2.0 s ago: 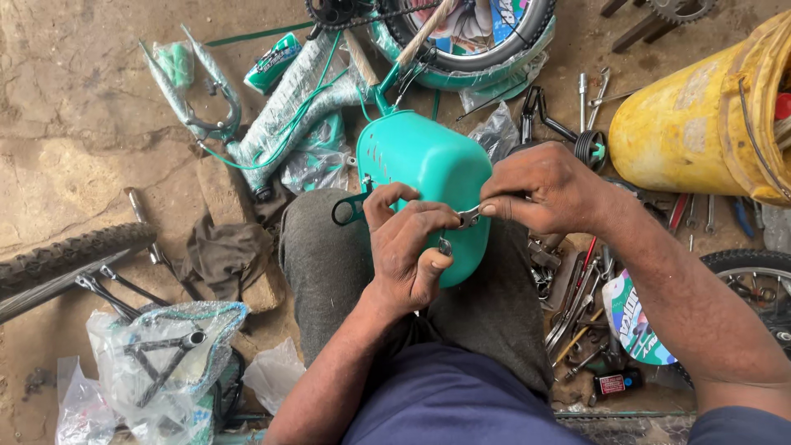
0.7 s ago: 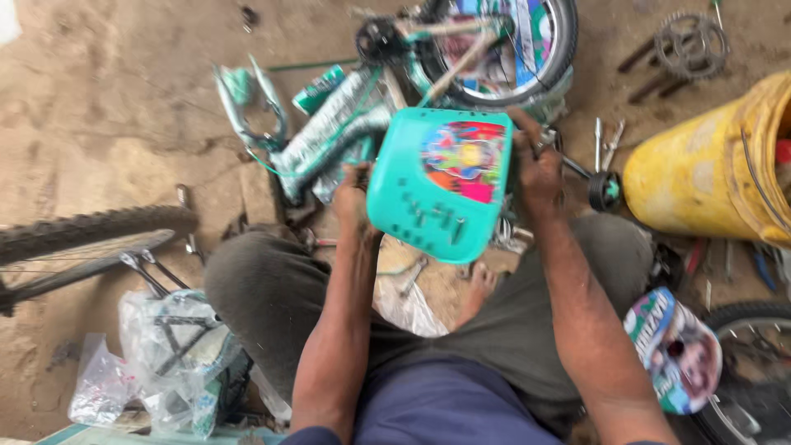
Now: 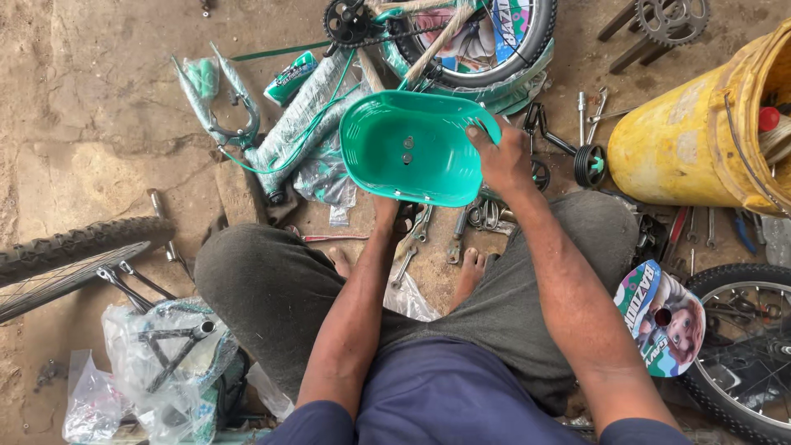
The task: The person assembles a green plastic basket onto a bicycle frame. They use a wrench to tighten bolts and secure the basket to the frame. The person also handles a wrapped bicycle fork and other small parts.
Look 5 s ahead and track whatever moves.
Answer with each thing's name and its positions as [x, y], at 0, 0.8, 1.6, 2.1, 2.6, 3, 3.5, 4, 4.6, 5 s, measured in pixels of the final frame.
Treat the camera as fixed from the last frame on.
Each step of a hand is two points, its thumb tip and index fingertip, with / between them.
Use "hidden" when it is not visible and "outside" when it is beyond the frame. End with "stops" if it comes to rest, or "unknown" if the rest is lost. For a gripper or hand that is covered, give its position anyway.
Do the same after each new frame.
green plastic basket: [418, 148] [602, 152] [592, 131] stops
plastic-wrapped green mudguard: hidden hidden hidden [431, 4] [416, 16] [395, 34] [500, 156] [465, 143] [442, 185] [362, 144]
left hand: [400, 177]/[406, 180] [391, 162]/[396, 171] outside outside unknown
right hand: [469, 129]/[475, 117] [544, 148]/[556, 144] [446, 171]/[447, 157] [439, 159]/[439, 149] [433, 164]/[435, 154] [425, 154]/[427, 145] [525, 99]/[515, 75] [522, 95]/[500, 87] [477, 122]/[444, 112] [478, 128]/[448, 136]

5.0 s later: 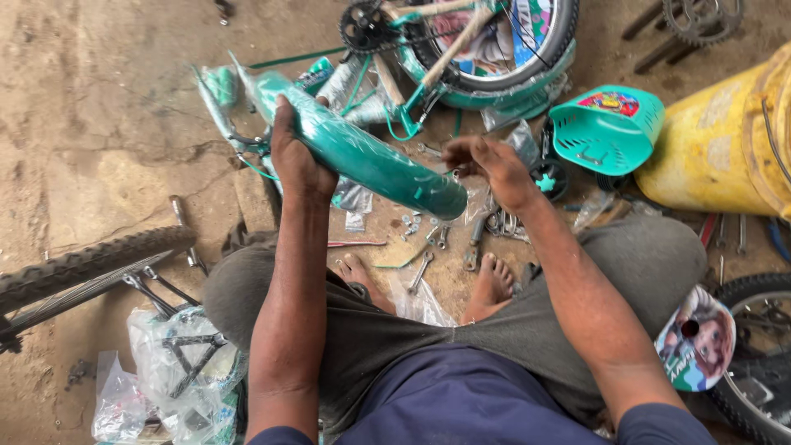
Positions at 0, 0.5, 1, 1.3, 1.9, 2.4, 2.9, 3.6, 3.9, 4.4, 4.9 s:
plastic-wrapped green mudguard: [361, 155] [362, 138] [403, 140] [450, 176] [338, 144] [342, 136] [343, 126] [350, 126] [348, 128] [340, 132] [441, 163]
left hand: [285, 104]/[309, 94] [309, 117]/[336, 99] [428, 162]/[433, 150] [463, 208]/[463, 185] [207, 97]/[254, 69] [193, 104]/[230, 73] [187, 122]/[224, 79] [202, 130]/[236, 91] [205, 133]/[240, 93] [203, 117]/[249, 84] [464, 194]/[463, 179]
right hand: [480, 135]/[450, 142] [416, 212]/[432, 134] [452, 165]/[454, 134] [469, 141]/[460, 95] [485, 146]/[455, 149] [471, 181]/[468, 150] [481, 171]/[471, 165] [472, 175]/[466, 156] [460, 167]/[459, 167] [460, 180]/[455, 171] [483, 140]/[476, 100]

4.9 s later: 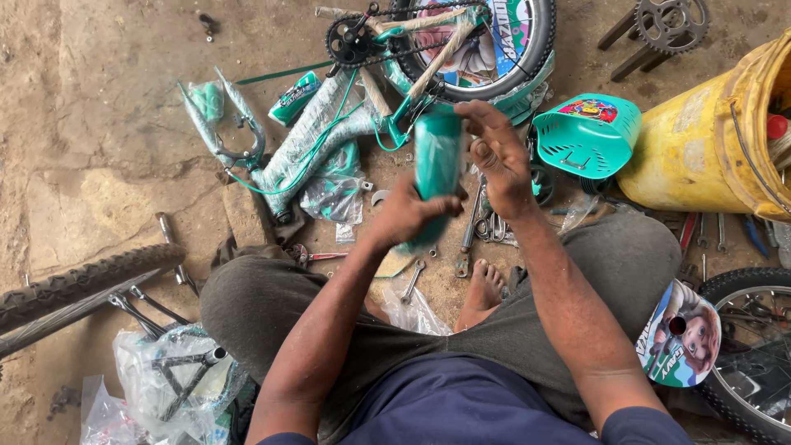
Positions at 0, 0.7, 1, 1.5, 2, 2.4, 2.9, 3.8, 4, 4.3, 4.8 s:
plastic-wrapped green mudguard: [435, 171] [435, 180] [360, 143] [344, 133] [377, 186] [387, 190] [396, 163] stops
small bolt: hidden hidden hidden [411, 248] [431, 205] [477, 201] [440, 171] [429, 202] [432, 201] [427, 199] [441, 193]
left hand: [457, 202]/[456, 188] [449, 185]/[444, 182] [361, 135]/[367, 140] [372, 149]/[368, 148] [393, 176]/[395, 182] [371, 164]/[376, 179] [411, 170]/[405, 169] [429, 199]/[430, 214] [427, 200]/[428, 215] [426, 198]/[433, 210] [386, 181]/[376, 181]
right hand: [475, 150]/[468, 113] [451, 145]/[451, 136] [446, 155]/[443, 148] [414, 240]/[411, 238] [428, 205]/[432, 203] [477, 201]/[476, 197] [445, 179]/[442, 173] [438, 205]/[435, 203] [439, 203]/[437, 198] [435, 206]/[431, 201] [441, 201]/[437, 194]

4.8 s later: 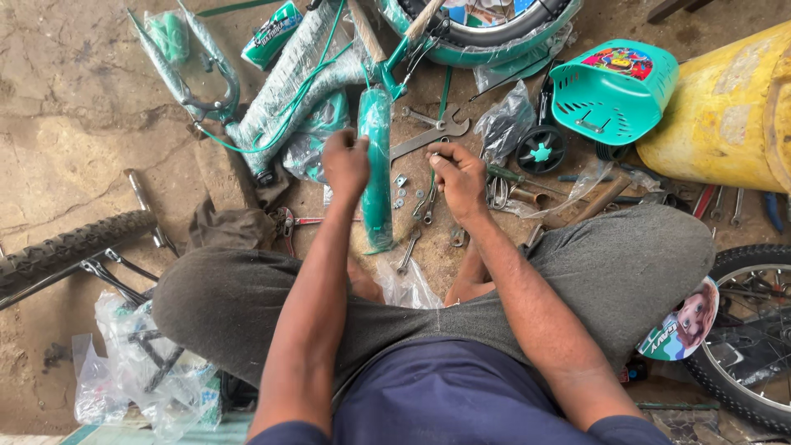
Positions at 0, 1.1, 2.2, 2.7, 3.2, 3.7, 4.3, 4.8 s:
plastic-wrapped green mudguard: [376, 167] [439, 152] [451, 176] [414, 198] [333, 221] [326, 209] [341, 187] [350, 175]
small bolt: [430, 153] [435, 142] [448, 147] [439, 151] hidden hidden hidden hidden
black wire mudguard stay: [509, 78] [509, 78] [509, 78] [509, 78] [509, 78] [509, 78] [509, 78] [494, 84]
left hand: [366, 136]/[355, 135] [436, 172]/[434, 159] [449, 184]/[450, 160] [425, 166]/[424, 148] [369, 196]/[364, 177] [357, 209]/[366, 185] [370, 191]/[380, 176] [381, 193]/[374, 167]
right hand: [429, 163]/[425, 154] [436, 154]/[440, 144] [452, 155]/[455, 145] [446, 144]/[448, 136] [380, 170]/[383, 183] [375, 179]/[380, 186] [400, 172]/[399, 173] [474, 114]/[470, 106]

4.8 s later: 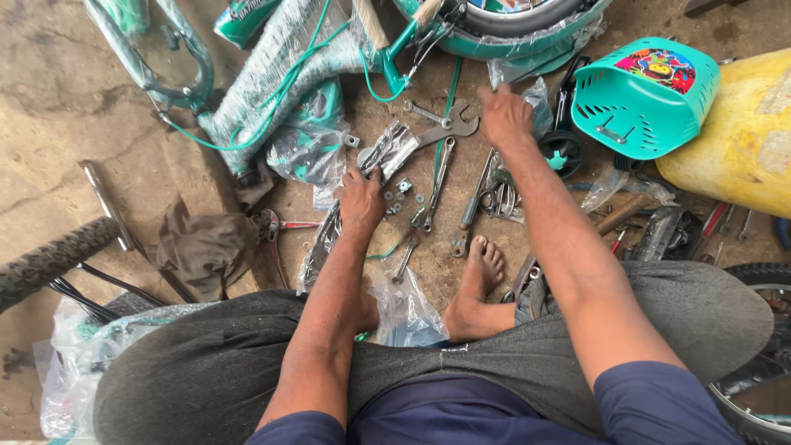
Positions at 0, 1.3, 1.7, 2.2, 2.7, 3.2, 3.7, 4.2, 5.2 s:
plastic-wrapped green mudguard: [352, 198] [348, 211] [351, 201] [355, 200] [354, 209] [353, 207] [355, 207] [358, 206] [373, 199]
black wire mudguard stay: [519, 84] [572, 18] [560, 76] [394, 154] [398, 154] [400, 157] [399, 158] [402, 159] [416, 146]
left hand: [383, 198]/[375, 168] [378, 205]/[375, 178] [375, 193]/[377, 170] [383, 193]/[385, 175] [382, 195]/[387, 183] [382, 195]/[387, 181] [384, 191]/[389, 176] [376, 170]/[362, 174] [375, 171]/[372, 173]
right hand: [490, 111]/[486, 101] [599, 51]/[602, 54] [576, 96]/[578, 88] [406, 151]/[403, 141] [414, 145]/[414, 141] [418, 146]/[418, 143] [413, 151]/[416, 148] [414, 155]/[417, 151] [402, 169]/[391, 164]

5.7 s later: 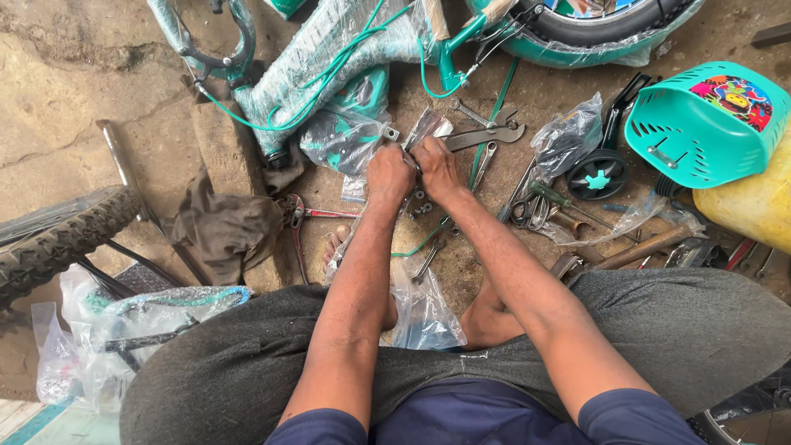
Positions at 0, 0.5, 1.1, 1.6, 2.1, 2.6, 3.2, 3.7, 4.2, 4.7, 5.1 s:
plastic-wrapped green mudguard: [393, 179] [391, 177] [392, 179] [391, 181] [394, 175] [392, 175] [398, 178] [406, 191] [407, 190] [409, 195] [410, 188]

